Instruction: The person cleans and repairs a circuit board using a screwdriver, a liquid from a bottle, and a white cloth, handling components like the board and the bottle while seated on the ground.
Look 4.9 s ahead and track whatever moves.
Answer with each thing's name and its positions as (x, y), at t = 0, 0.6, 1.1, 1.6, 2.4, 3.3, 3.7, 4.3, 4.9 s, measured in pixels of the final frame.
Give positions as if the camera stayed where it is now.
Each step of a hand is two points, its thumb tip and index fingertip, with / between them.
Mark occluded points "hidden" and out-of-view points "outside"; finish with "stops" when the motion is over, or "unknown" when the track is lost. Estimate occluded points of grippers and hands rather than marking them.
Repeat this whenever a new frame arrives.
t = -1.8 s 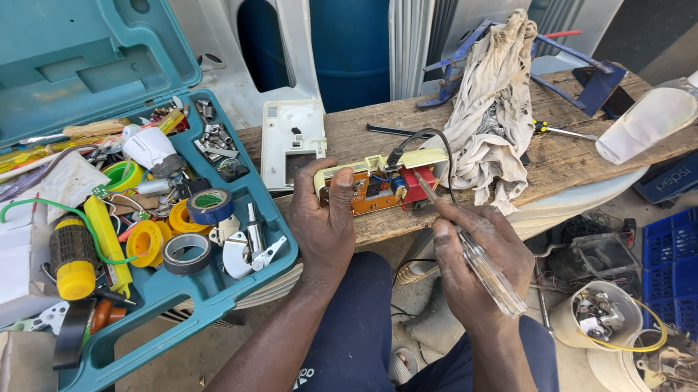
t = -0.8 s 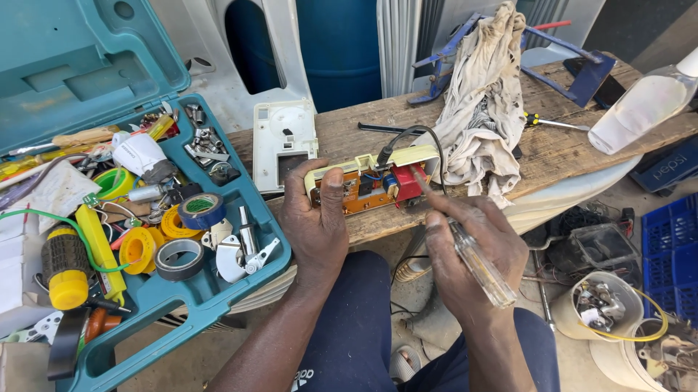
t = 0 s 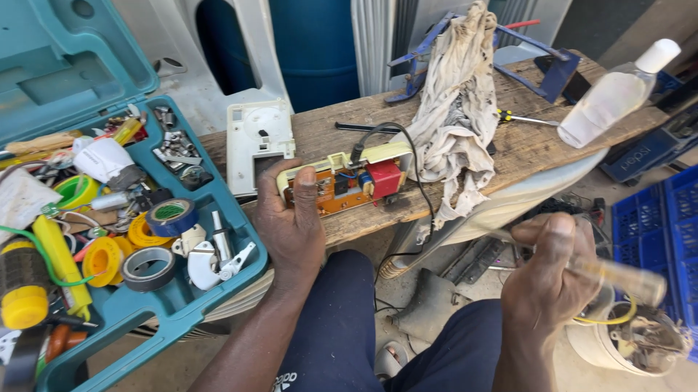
clear-handled screwdriver: (573, 261) (486, 225) (495, 238) (401, 169) (474, 269) (458, 251) (455, 247) (442, 232) (421, 249)
dirty white cloth: (456, 111) (452, 111) (449, 113) (434, 92) (446, 119) (451, 116) (447, 114) (446, 109) (444, 108)
right hand: (557, 220)/(513, 227) (466, 229)/(477, 236) (449, 235)/(464, 197) (374, 173)/(373, 165) (464, 253)/(451, 245) (456, 254)/(450, 230) (431, 226)/(429, 211) (406, 222)/(402, 209) (402, 235)/(397, 221)

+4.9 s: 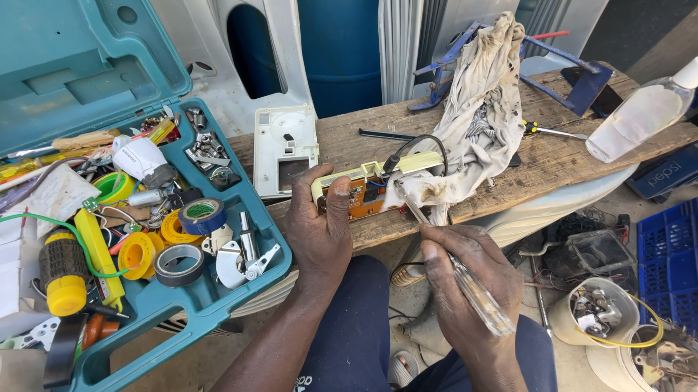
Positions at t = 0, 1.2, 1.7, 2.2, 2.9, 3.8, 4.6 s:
clear-handled screwdriver: (450, 259) (450, 248) (475, 243) (472, 254) (475, 243) (489, 243) (522, 243)
dirty white cloth: (480, 120) (482, 122) (487, 115) (491, 118) (511, 116) (516, 119) (531, 123)
right hand: (432, 244)/(427, 229) (428, 236)/(422, 223) (454, 222)/(447, 212) (449, 232)/(445, 219) (456, 222)/(445, 212) (461, 221)/(452, 213) (492, 223)/(480, 215)

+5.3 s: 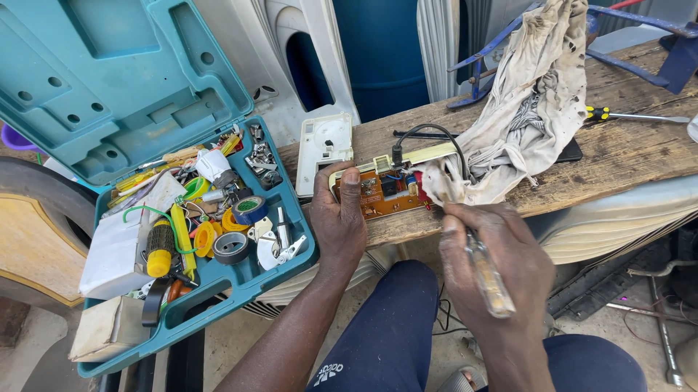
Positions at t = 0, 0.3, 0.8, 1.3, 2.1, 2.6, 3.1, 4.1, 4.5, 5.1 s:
clear-handled screwdriver: (472, 242) (471, 248) (470, 249) (468, 250) (471, 255) (482, 251) (464, 235) (473, 243) (470, 254) (483, 256)
right hand: (453, 221)/(447, 205) (456, 229)/(451, 213) (447, 229)/(443, 213) (452, 227)/(447, 212) (451, 229)/(449, 213) (462, 227)/(460, 214) (444, 217)/(434, 203) (454, 225)/(449, 210) (452, 230)/(449, 216) (460, 232)/(455, 219)

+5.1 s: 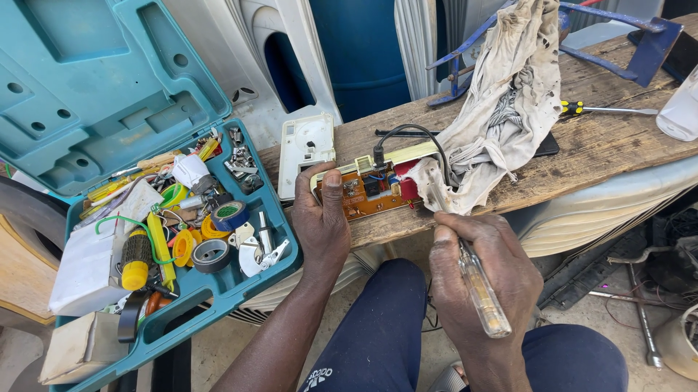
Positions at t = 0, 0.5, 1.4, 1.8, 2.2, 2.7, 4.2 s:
clear-handled screwdriver: (465, 254) (441, 237) (465, 253) (514, 245) (467, 233) (486, 111) (477, 149)
dirty white cloth: (506, 108) (505, 106) (505, 108) (504, 109) (503, 104) (506, 74) (508, 77)
right hand: (441, 230)/(435, 218) (423, 216)/(418, 202) (444, 227)/(435, 215) (489, 233)/(482, 217) (458, 203)/(458, 203) (467, 112)/(468, 82) (458, 144)/(462, 120)

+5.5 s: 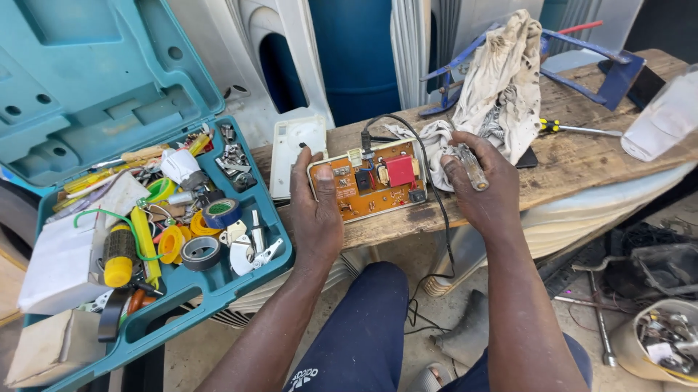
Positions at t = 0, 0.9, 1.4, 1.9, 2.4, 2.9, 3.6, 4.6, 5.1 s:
clear-handled screwdriver: (467, 160) (461, 160) (453, 163) (452, 166) (455, 166) (457, 165) (456, 159) (423, 160) (429, 153)
left hand: (323, 176)/(306, 152) (346, 186)/(313, 157) (352, 201)/(315, 162) (342, 222)/(345, 196) (336, 226)/(356, 225) (387, 292)/(403, 303) (333, 339)/(355, 342) (355, 373)/(344, 383) unknown
right hand: (447, 157)/(455, 133) (446, 155)/(455, 131) (437, 161)/(447, 137) (436, 160)/(445, 136) (438, 162)/(447, 137) (442, 165)/(450, 139) (442, 162)/(449, 138) (441, 172)/(430, 145) (461, 159)/(459, 133)

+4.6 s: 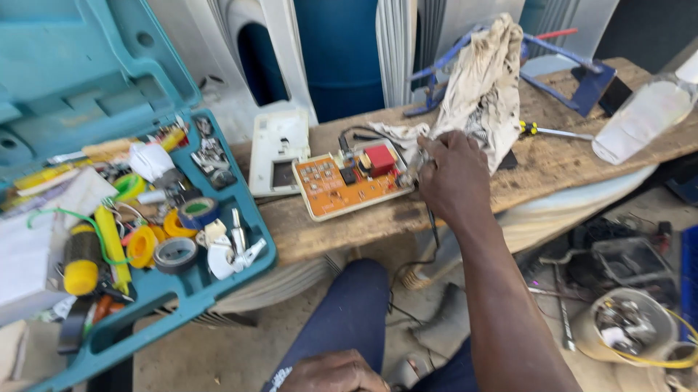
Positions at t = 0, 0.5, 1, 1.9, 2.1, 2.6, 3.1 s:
right hand: (433, 168)/(422, 140) (454, 156)/(454, 130) (467, 149)/(480, 139) (465, 151)/(471, 148) (466, 150)/(473, 148) (467, 148)/(479, 143) (459, 150)/(473, 143)

